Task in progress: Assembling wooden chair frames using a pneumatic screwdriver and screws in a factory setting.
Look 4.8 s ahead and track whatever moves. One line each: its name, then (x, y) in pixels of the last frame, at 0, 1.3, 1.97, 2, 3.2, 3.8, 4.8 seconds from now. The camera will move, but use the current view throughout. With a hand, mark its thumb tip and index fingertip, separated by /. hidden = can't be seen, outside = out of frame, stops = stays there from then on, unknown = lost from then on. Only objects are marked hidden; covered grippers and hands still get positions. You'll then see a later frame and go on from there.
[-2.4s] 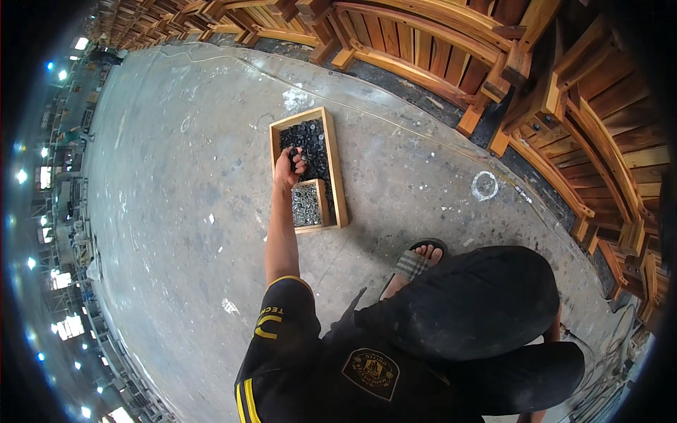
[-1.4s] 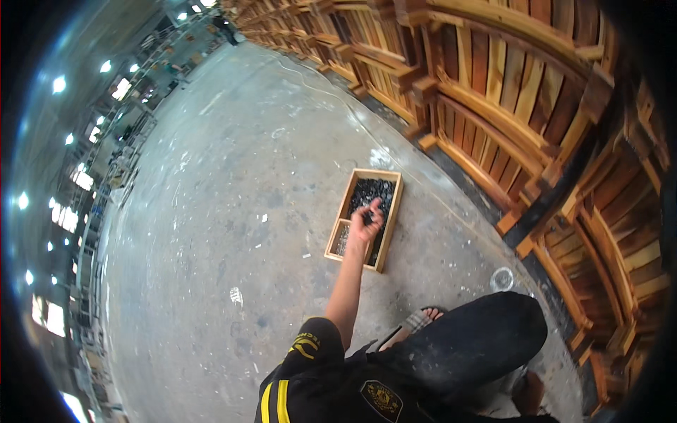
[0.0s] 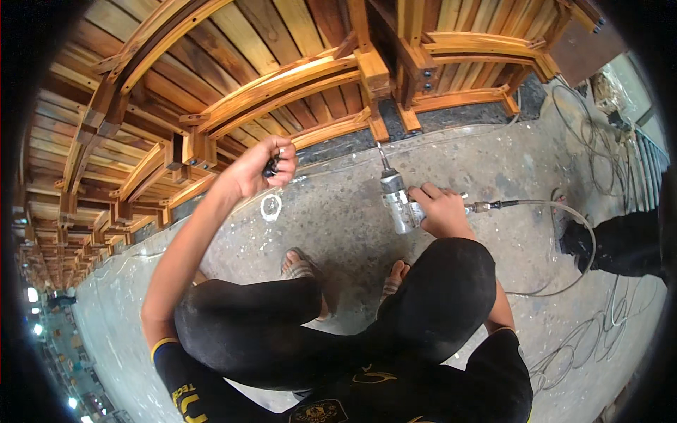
silver pneumatic screwdriver with air hose: (398, 203) (400, 188) (389, 171) (390, 171) (391, 180) (388, 182) (383, 187)
handful of small black plastic caps: (272, 167) hidden hidden hidden (338, 129) stops
left hand: (290, 141)/(279, 158) (387, 105)/(387, 119) (371, 104)/(379, 104) (364, 104)/(374, 104) (338, 103)/(349, 103) (345, 103)/(353, 105) (346, 99)/(361, 104)
right hand: (428, 212)/(414, 196) (431, 202)/(417, 182) (416, 182)/(407, 162) (418, 182)/(408, 162) (422, 190)/(410, 173) (422, 194)/(408, 173) (416, 196)/(403, 179)

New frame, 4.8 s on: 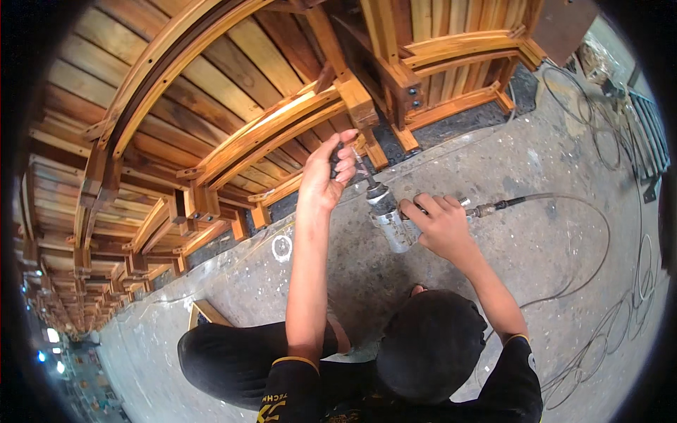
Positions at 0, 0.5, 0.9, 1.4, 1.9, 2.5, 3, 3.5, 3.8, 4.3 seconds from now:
silver pneumatic screwdriver with air hose: (388, 219) (392, 223) (395, 228) (400, 237) (398, 256) (406, 225) (408, 226) (412, 227) (411, 228) (433, 232)
handful of small black plastic caps: (335, 162) hidden hidden hidden hidden (367, 173) (366, 173) (369, 175) (373, 177) hidden
left hand: (336, 134)/(353, 136) (352, 137)/(360, 155) (365, 151)/(367, 162) (377, 167)/(374, 180) (351, 155)/(362, 167) (366, 143)/(372, 154) (368, 144)/(375, 154) (371, 146)/(380, 157) (374, 148)/(380, 160) (388, 147)/(398, 159)
right hand: (424, 222)/(408, 207) (428, 225)/(411, 210) (432, 237)/(414, 218) (436, 243)/(419, 228) (429, 267)/(414, 247) (410, 261)/(420, 213) (404, 248)/(418, 222) (405, 254)/(416, 226) (406, 255)/(417, 230) (418, 247)/(425, 235)

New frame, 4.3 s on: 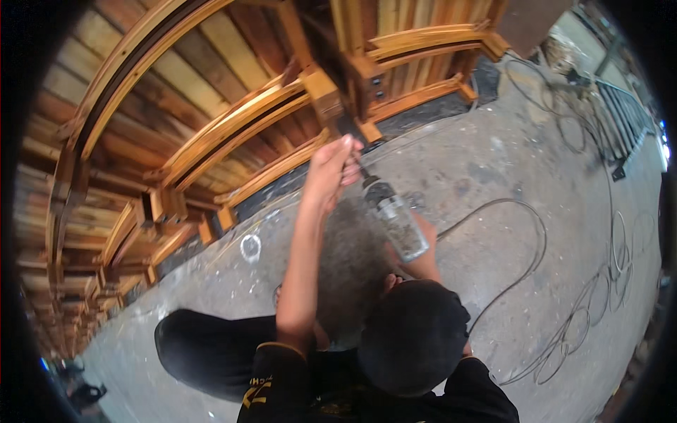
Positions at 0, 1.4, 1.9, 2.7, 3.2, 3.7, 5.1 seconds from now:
silver pneumatic screwdriver with air hose: (396, 219) (357, 228) (362, 205) (374, 243) (375, 242) (375, 242) (361, 216)
left hand: (345, 138)/(355, 150) (336, 169)/(342, 181) (335, 170)/(345, 172) (348, 179)/(345, 183) (364, 176)/(356, 171) (337, 178)/(345, 182) (338, 170)/(341, 178)
right hand: (383, 235)/(388, 222) (380, 234)/(377, 221) (379, 206)/(375, 200) (390, 241)/(385, 233) (391, 240)/(387, 234) (393, 246)/(385, 234) (383, 224)/(373, 212)

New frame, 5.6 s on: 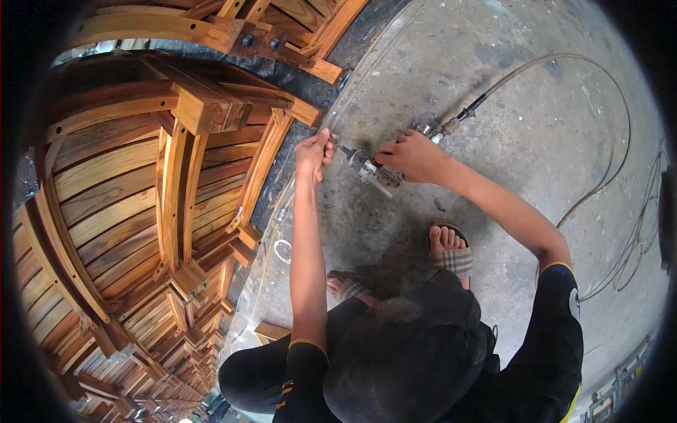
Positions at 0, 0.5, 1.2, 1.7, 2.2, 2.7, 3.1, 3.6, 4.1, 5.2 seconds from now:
silver pneumatic screwdriver with air hose: (378, 174) (370, 168) (371, 158) (371, 153) (370, 150) (371, 151) (369, 149) (370, 152) (374, 163) (371, 167)
left hand: (327, 130)/(335, 139) (321, 125)/(332, 127) (320, 125)/(330, 119) (319, 124)/(328, 117) (319, 123)/(327, 117) (319, 124)/(327, 116) (320, 122)/(327, 116) (316, 125)/(324, 119) (324, 128)/(334, 126) (321, 130)/(330, 131)
right hand: (405, 170)/(385, 161) (397, 163)/(382, 155) (390, 148)/(378, 145) (389, 142)/(377, 140) (386, 139)/(375, 138) (386, 138)/(376, 138) (386, 138)/(376, 137) (385, 142)/(374, 140) (391, 152)/(381, 150) (391, 157)/(380, 155)

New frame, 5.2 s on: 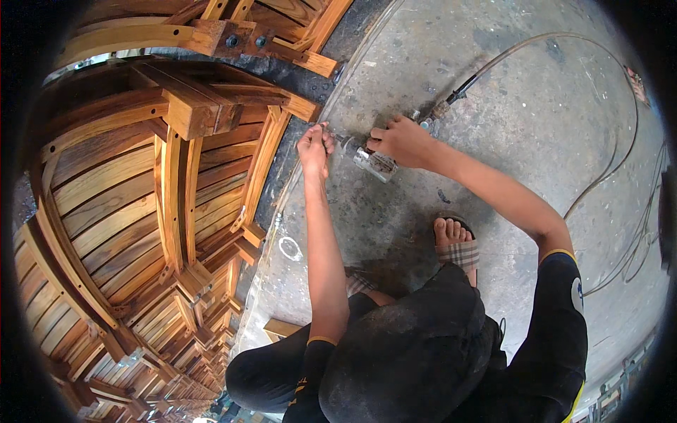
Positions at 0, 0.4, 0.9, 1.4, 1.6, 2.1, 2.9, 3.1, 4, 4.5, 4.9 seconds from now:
silver pneumatic screwdriver with air hose: (371, 161) (372, 159) (366, 159) (364, 149) (366, 149) (367, 148) (371, 147) (364, 144) (366, 143) stops
left hand: (319, 125)/(328, 126) (320, 120)/(330, 123) (319, 123)/(327, 119) (315, 118)/(325, 114) (316, 118)/(326, 114) (317, 118)/(325, 113) (315, 144)/(329, 145) (374, 157)/(385, 176) (376, 153)/(391, 173) (374, 154)/(389, 170) (393, 160)/(388, 175)
right hand: (391, 149)/(380, 147) (391, 148)/(378, 145) (393, 152)/(377, 146) (391, 141)/(374, 138) (391, 140)/(374, 137) (393, 137)/(373, 134) (390, 139)/(369, 136) (392, 139)/(376, 135) (384, 139)/(378, 135) (385, 138)/(378, 134) (394, 135)/(379, 131)

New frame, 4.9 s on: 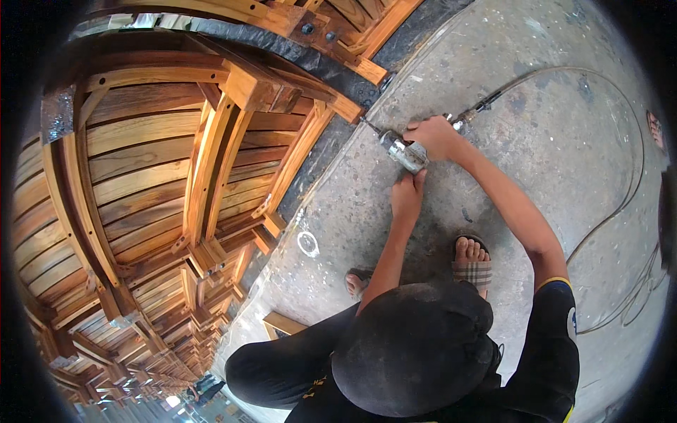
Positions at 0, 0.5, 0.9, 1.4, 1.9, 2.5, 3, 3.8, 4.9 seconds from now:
silver pneumatic screwdriver with air hose: (404, 151) (403, 151) (403, 151) (401, 151) (399, 150) (389, 139) (400, 140) stops
handful of small black plastic caps: hidden (413, 180) (414, 180) (411, 179) (410, 178) hidden hidden hidden (400, 168)
left hand: (424, 172)/(417, 186) (425, 169)/(414, 178) (425, 169)/(414, 177) (424, 167)/(413, 180) (420, 165)/(413, 179) (325, 136)/(317, 126) (320, 103)/(299, 100) (318, 106)/(302, 100) (414, 163)/(399, 172)
right hand: (428, 149)/(415, 143) (426, 147)/(413, 142) (422, 147)/(413, 142) (420, 147)/(411, 142) (425, 145)/(407, 141) (423, 136)/(403, 128) (421, 130)/(409, 126) (419, 130)/(405, 118) (408, 129)/(403, 126)

